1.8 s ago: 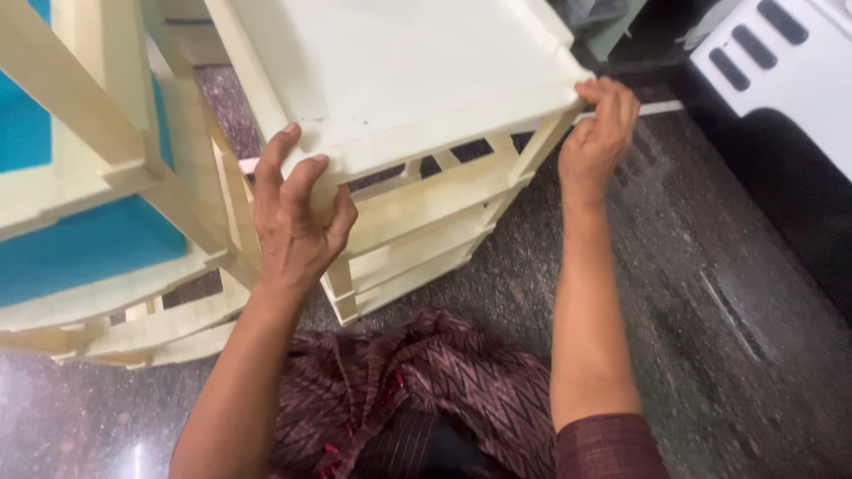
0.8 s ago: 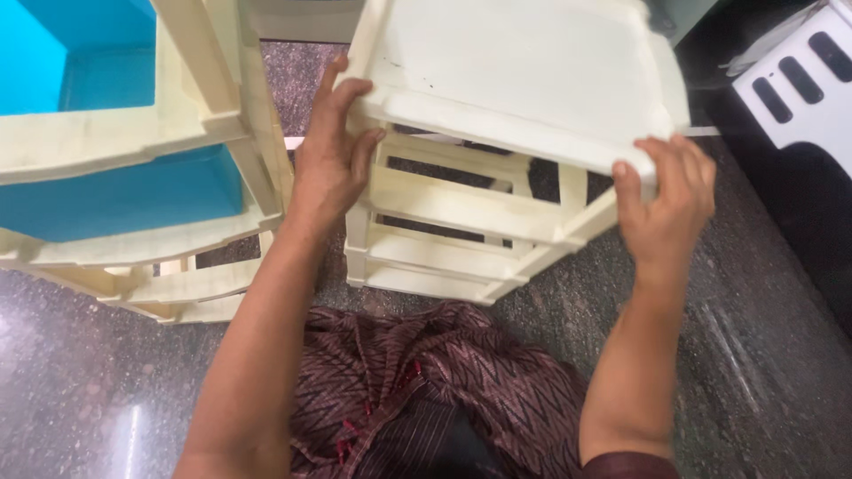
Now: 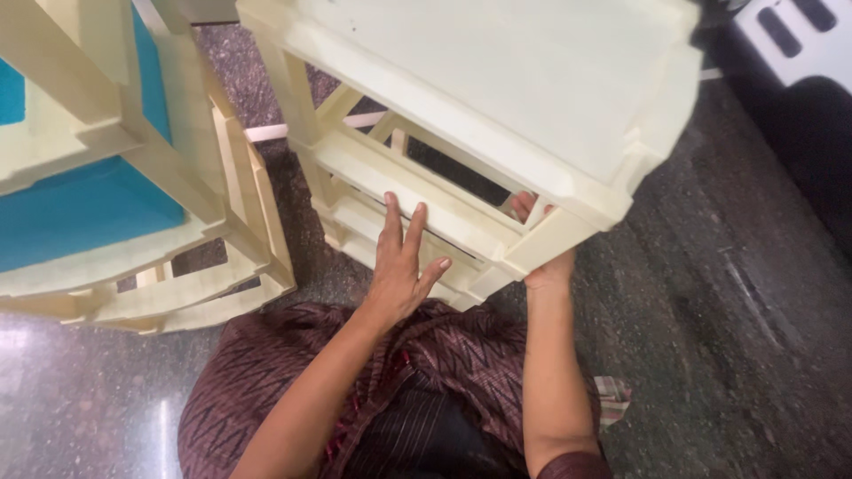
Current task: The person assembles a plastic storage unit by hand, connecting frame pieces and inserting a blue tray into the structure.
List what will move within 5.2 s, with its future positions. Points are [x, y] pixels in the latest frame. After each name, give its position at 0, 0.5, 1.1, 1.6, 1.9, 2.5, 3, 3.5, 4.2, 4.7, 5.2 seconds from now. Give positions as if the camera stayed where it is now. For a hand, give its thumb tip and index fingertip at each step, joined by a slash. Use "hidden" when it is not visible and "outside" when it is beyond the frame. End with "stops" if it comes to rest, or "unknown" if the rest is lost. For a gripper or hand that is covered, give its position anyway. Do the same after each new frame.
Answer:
short cream plastic rack with solid top: [459, 146] [474, 162] [466, 171] [489, 154] [537, 112] stops
tall cream plastic rack frame: [140, 186] [140, 186] [116, 253] [117, 253] [96, 261] [67, 253] [239, 204] [294, 184] [310, 150] [230, 168] [230, 168]
blue plastic tray: [73, 186] [73, 186] [73, 186] [73, 186] outside outside [193, 156] [263, 131] [166, 182] [262, 230] [352, 301]
cream rack tier with solid lid: [67, 80] [67, 80] [67, 80] [67, 80] outside outside [145, 123] [221, 93] [308, 100] stops
left hand: [449, 264]/[422, 206] [429, 255]/[425, 215] [255, 290]/[221, 273] [280, 296]/[255, 276] [278, 302]/[253, 275] [268, 306]/[252, 278] [343, 292]/[338, 261] [345, 277]/[343, 251] [213, 266]/[217, 230] [230, 396]/[240, 367] [206, 287]/[134, 259]
right hand: [552, 210]/[545, 197] [564, 253]/[556, 231] [601, 233]/[597, 213] [577, 181]/[583, 162] [566, 235]/[542, 230] [236, 273]/[240, 235] [344, 247]/[348, 231] [381, 225]/[388, 214] [386, 216]/[400, 196] [369, 350]/[392, 322] [458, 435]/[442, 425]

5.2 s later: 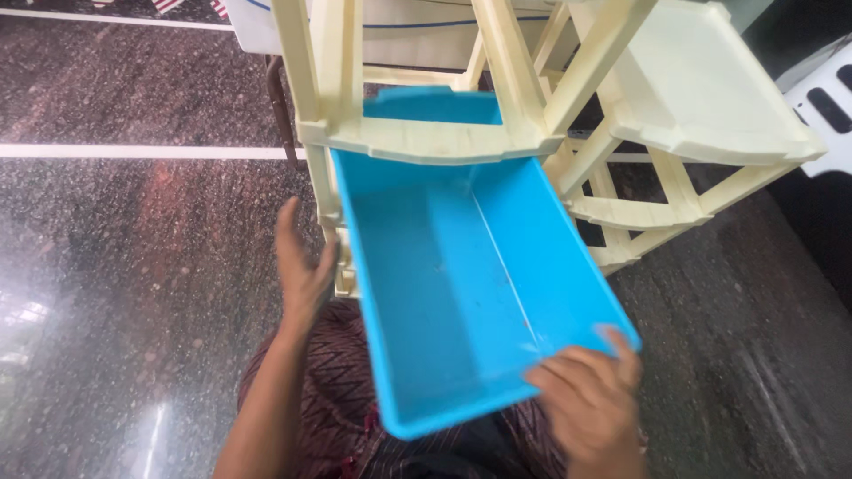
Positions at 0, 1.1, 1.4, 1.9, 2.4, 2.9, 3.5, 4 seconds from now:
tall cream plastic rack frame: [426, 140] [463, 183] [464, 181] [469, 182] [467, 183] [463, 189] [474, 202] [457, 191]
blue plastic tray: [473, 266] [766, 322] [755, 287] [701, 194] [691, 185] [704, 197] stops
left hand: [335, 239]/[295, 202] [382, 220]/[365, 189] [381, 218]/[363, 186] [383, 220]/[366, 188] [383, 224]/[366, 194] [378, 231]/[360, 203] [383, 223]/[368, 198] [372, 213]/[355, 188]
right hand: [545, 390]/[538, 376] outside [851, 443]/[851, 416] [741, 241]/[769, 229] [673, 233]/[695, 224] [497, 289]/[498, 280] [502, 291]/[502, 284] [518, 265]/[518, 258]

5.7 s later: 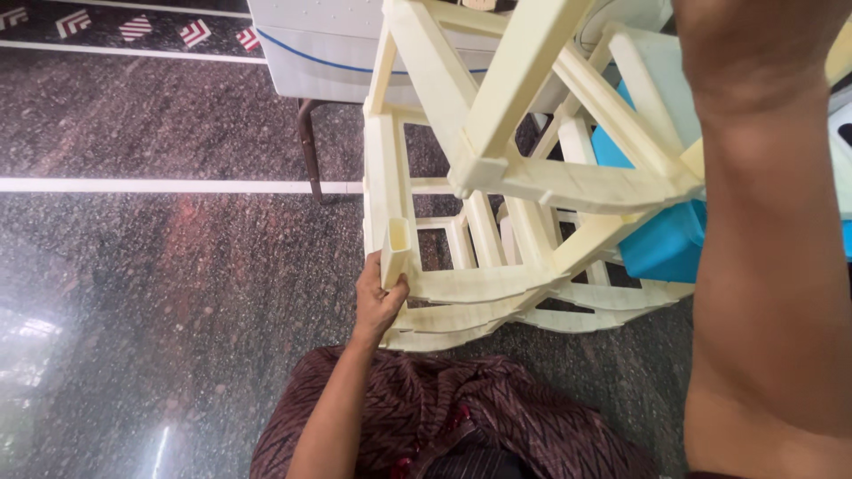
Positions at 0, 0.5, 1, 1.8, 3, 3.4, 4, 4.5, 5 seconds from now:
tall cream plastic rack frame: [466, 246] [473, 243] [488, 237] [488, 238] [471, 262] [478, 254] [479, 240] [476, 245] [482, 247]
cream rack tier with solid lid: hidden hidden [835, 176] [185, 275] [262, 302] stops
cream hollow plastic post: [395, 255] [395, 255] [395, 255] hidden [402, 234] [414, 238] [417, 229] [425, 238] [669, 270]
left hand: [402, 276]/[397, 252] [410, 278]/[406, 254] [420, 265]/[410, 225] [160, 454]/[33, 478] [366, 373]/[352, 369] [416, 309]/[376, 248] [432, 274]/[399, 232] [437, 284]/[408, 247] [420, 288]/[402, 251]

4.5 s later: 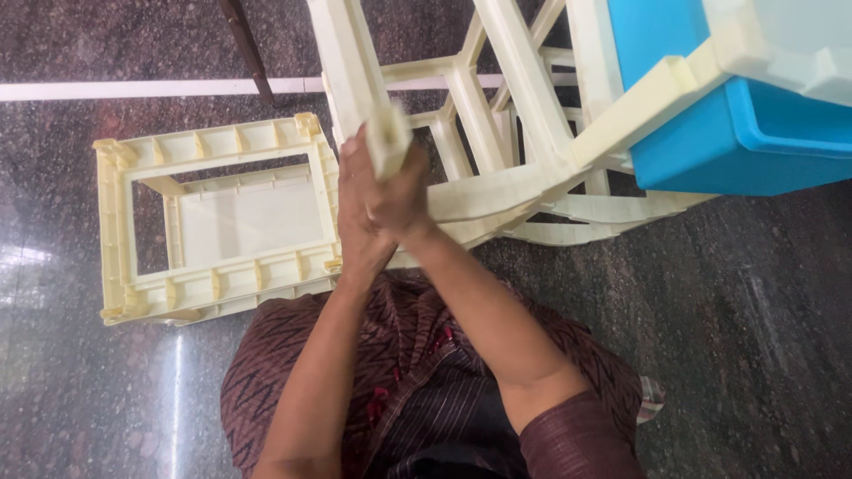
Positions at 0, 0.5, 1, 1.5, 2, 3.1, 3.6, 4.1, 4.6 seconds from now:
tall cream plastic rack frame: [453, 146] [462, 149] [451, 159] [462, 153] [463, 152] [475, 164] [470, 161] [455, 138] [422, 135]
cream rectangular shelf frame: [439, 93] [439, 93] [439, 93] [439, 93] [439, 93] [439, 93] [439, 93] [456, 106] [447, 115]
cream hollow plastic post: [389, 140] [688, 170] [653, 180] [645, 191] [676, 192] [574, 294] [576, 284] stops
cream hollow plastic post: [628, 117] [628, 117] [637, 143] [630, 152] [659, 153] [575, 281] [584, 273] [596, 265] [596, 265]
left hand: [412, 195]/[378, 152] [393, 201]/[370, 157] [370, 199]/[326, 133] [373, 205]/[350, 158] [379, 207]/[376, 183] [385, 216]/[380, 190] [384, 215]/[377, 197] [410, 224]/[400, 202] [407, 227]/[401, 205]
right hand: [356, 141]/[357, 145] [654, 142]/[702, 99] [616, 163]/[649, 112] [615, 172]/[640, 130] [636, 175]/[660, 130] [563, 293]/[572, 283] [572, 285]/[580, 261] [627, 195]/[623, 198] outside

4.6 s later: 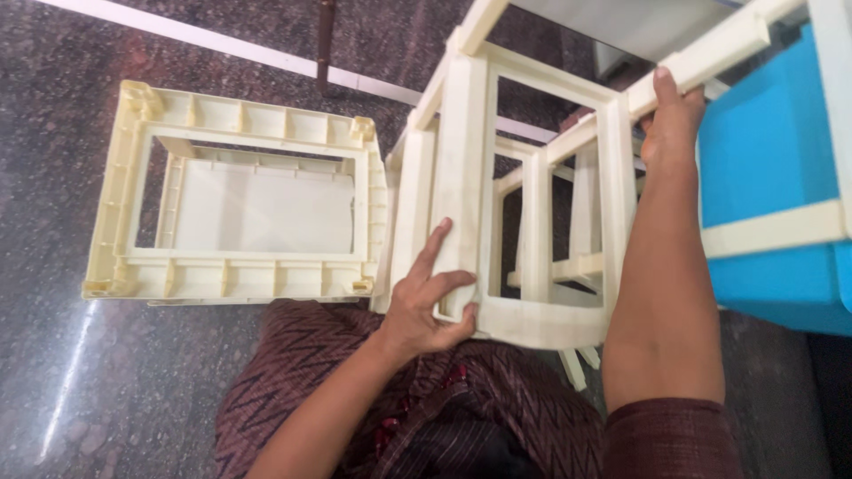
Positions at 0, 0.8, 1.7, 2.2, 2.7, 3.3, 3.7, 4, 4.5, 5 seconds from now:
tall cream plastic rack frame: [519, 220] [517, 213] [493, 212] [508, 216] [538, 224] [539, 259] [531, 248] [528, 239] stops
cream rectangular shelf frame: [539, 200] [546, 191] [533, 202] [546, 201] [548, 199] [538, 229] [550, 218] [552, 211] [543, 212] [566, 210]
cream hollow plastic post: [695, 64] [735, 63] outside outside [569, 274] [568, 398] stops
cream hollow plastic post: [482, 23] [482, 23] [498, 11] outside [549, 246] [561, 362] [574, 370] stops
left hand: [471, 303]/[471, 279] [480, 306]/[478, 279] [481, 302]/[480, 280] [486, 299]/[486, 278] [475, 301]/[467, 269] [457, 298]/[449, 271] [454, 320]/[418, 244] [440, 299]/[434, 274] [436, 306]/[431, 287] [432, 302]/[429, 282]
right hand: [660, 81]/[681, 73] [712, 43]/[712, 47] outside outside unknown

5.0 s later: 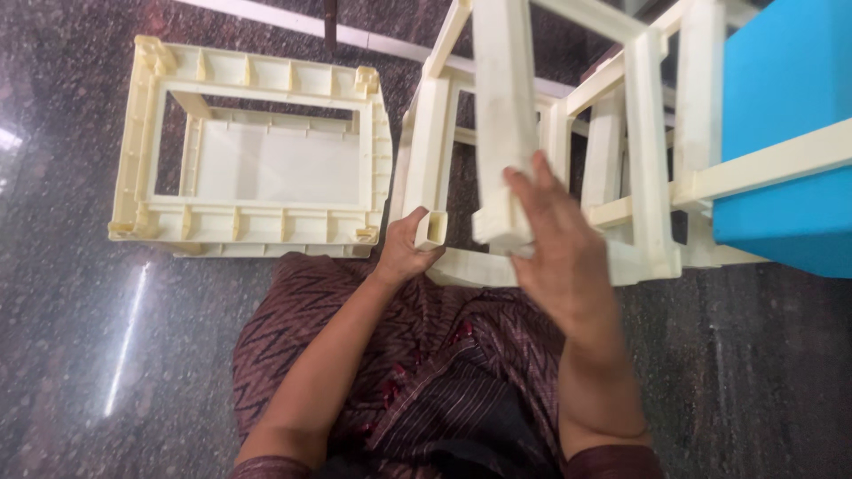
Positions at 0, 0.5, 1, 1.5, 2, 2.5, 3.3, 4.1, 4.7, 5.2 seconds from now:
tall cream plastic rack frame: [532, 173] [527, 170] [517, 163] [531, 169] [512, 194] [502, 194] [505, 185] [514, 181] [514, 177] [513, 172]
cream rectangular shelf frame: [572, 133] [553, 132] [560, 137] [583, 148] [573, 16] [241, 76] [271, 110] stops
cream hollow plastic post: [430, 230] [416, 229] [417, 231] [419, 233] [421, 236] [421, 236] [421, 236] [453, 232] [465, 224] [604, 295]
left hand: [443, 244]/[439, 224] [439, 239]/[426, 214] [536, 270]/[595, 251] [593, 276]/[645, 229] [630, 150]/[687, 79] [315, 212]/[330, 158] [445, 261]/[423, 200] [452, 251]/[454, 219] [456, 251]/[454, 212] [447, 247]/[442, 224]
right hand: [508, 229]/[513, 169] [584, 303]/[642, 243] [594, 255]/[605, 240] [605, 259]/[610, 246] [613, 259]/[619, 254] [610, 250]/[617, 244] [586, 247]/[591, 242] [416, 228]/[442, 206] [432, 219]/[439, 216] [576, 255]/[587, 250]

